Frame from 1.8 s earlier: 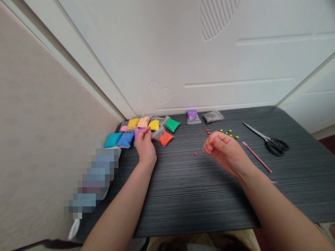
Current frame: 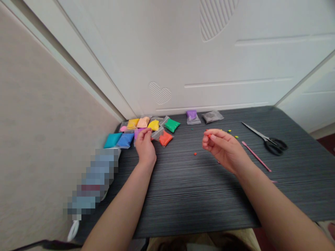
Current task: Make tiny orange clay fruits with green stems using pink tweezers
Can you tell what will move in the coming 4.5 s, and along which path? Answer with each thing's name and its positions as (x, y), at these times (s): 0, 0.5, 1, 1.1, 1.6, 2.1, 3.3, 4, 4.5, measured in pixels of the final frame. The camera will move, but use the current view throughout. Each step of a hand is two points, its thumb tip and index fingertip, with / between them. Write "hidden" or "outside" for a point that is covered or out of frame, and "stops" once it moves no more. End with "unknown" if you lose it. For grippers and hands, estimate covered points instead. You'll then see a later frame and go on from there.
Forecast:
small orange clay ball: (195, 153) (195, 153) hidden hidden hidden hidden (172, 137) hidden hidden
left hand: (150, 132)/(151, 129) (186, 149)/(188, 145) (192, 147)/(191, 151) (190, 146)/(188, 151) (170, 137)/(171, 134) (170, 138)/(169, 139) (170, 138)/(170, 133) (178, 137)/(178, 137) (177, 137)/(180, 134)
right hand: (212, 137)/(207, 134) (227, 122)/(223, 134) (220, 127)/(216, 139) (212, 132)/(210, 145) (197, 144)/(196, 148) (196, 144)/(197, 146) (201, 142)/(201, 151) (196, 150)/(197, 151) (197, 151)/(192, 148)

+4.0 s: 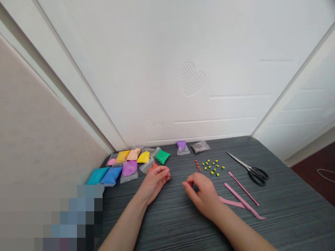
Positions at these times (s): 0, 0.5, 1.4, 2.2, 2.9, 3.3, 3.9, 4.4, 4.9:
small orange clay ball: hidden hidden (182, 189) (190, 188) (196, 187) (194, 187) (191, 187) (188, 186) hidden
right hand: (185, 185)/(186, 187) (186, 187)/(181, 185) (182, 192)/(184, 189) (191, 189)/(184, 183) (195, 192)/(193, 189) (196, 190)/(190, 186) (191, 190)/(190, 188) (191, 190)/(191, 188) (192, 194)/(192, 191)

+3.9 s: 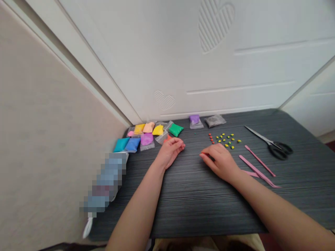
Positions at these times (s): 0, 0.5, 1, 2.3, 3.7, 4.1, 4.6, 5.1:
left hand: (181, 141)/(180, 141) (180, 139)/(181, 143) (178, 138)/(179, 141) (181, 142)/(183, 135) stops

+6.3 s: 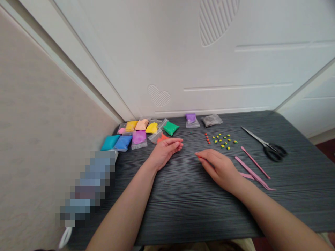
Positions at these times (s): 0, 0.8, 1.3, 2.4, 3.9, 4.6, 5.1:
small orange clay ball: (199, 157) (203, 157) (197, 165) (199, 161) (196, 161) stops
small orange clay ball: hidden (188, 152) (191, 158) (190, 161) (190, 160) (190, 160) (188, 157)
left hand: (180, 144)/(182, 140) (189, 152)/(188, 153) (193, 162)/(196, 159) (191, 163)/(195, 162) (191, 162)/(194, 160) (191, 163)/(195, 160) (189, 159)/(191, 155)
right hand: (202, 163)/(195, 157) (204, 160)/(204, 157) (200, 169)/(196, 163) (201, 164)/(198, 163) (211, 153)/(211, 155) (210, 153)/(209, 155) (208, 159)/(206, 158)

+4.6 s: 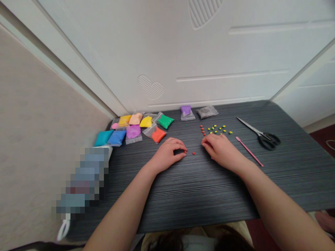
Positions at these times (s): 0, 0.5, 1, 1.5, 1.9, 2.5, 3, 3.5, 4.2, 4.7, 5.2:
small orange clay ball: (185, 152) (183, 149) (184, 150) (184, 150) (182, 145) (182, 149) stops
tiny green clay piece: (202, 144) (200, 149) (197, 148) hidden hidden hidden (199, 150) (196, 150) (198, 148) (197, 151) (198, 151)
left hand: (186, 155)/(190, 151) (184, 151)/(186, 148) (185, 148)/(185, 150) (184, 150)/(184, 148) (182, 146)/(185, 145) (183, 153)/(186, 149) (180, 151)/(186, 148) (179, 148)/(184, 146) (178, 145)/(181, 144) stops
right hand: (205, 145)/(203, 146) (203, 150)/(201, 150) (201, 152)/(197, 149) (194, 154)/(191, 154) (190, 153)/(190, 152) (197, 148)/(195, 146) (203, 150)/(200, 151) (199, 150)/(199, 152) (202, 151)/(200, 151) (206, 160)/(199, 153) (205, 163)/(199, 153)

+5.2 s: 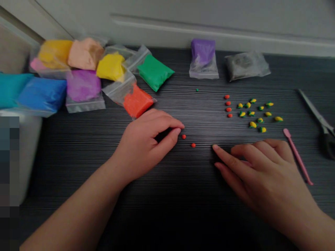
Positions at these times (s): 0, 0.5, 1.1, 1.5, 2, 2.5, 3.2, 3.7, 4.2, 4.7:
tiny green clay piece: (213, 146) (211, 146) (209, 141) (209, 138) (213, 142) (212, 144) (209, 144) (207, 144) (204, 143) (203, 138)
right hand: (221, 169)/(214, 149) (218, 173)/(213, 148) (213, 177)/(212, 144) (212, 172)/(212, 139) (216, 172)/(216, 143) (210, 173)/(214, 144) (208, 173)/(211, 145) (208, 167)/(213, 137) (205, 174)/(208, 146) (203, 170)/(207, 141)

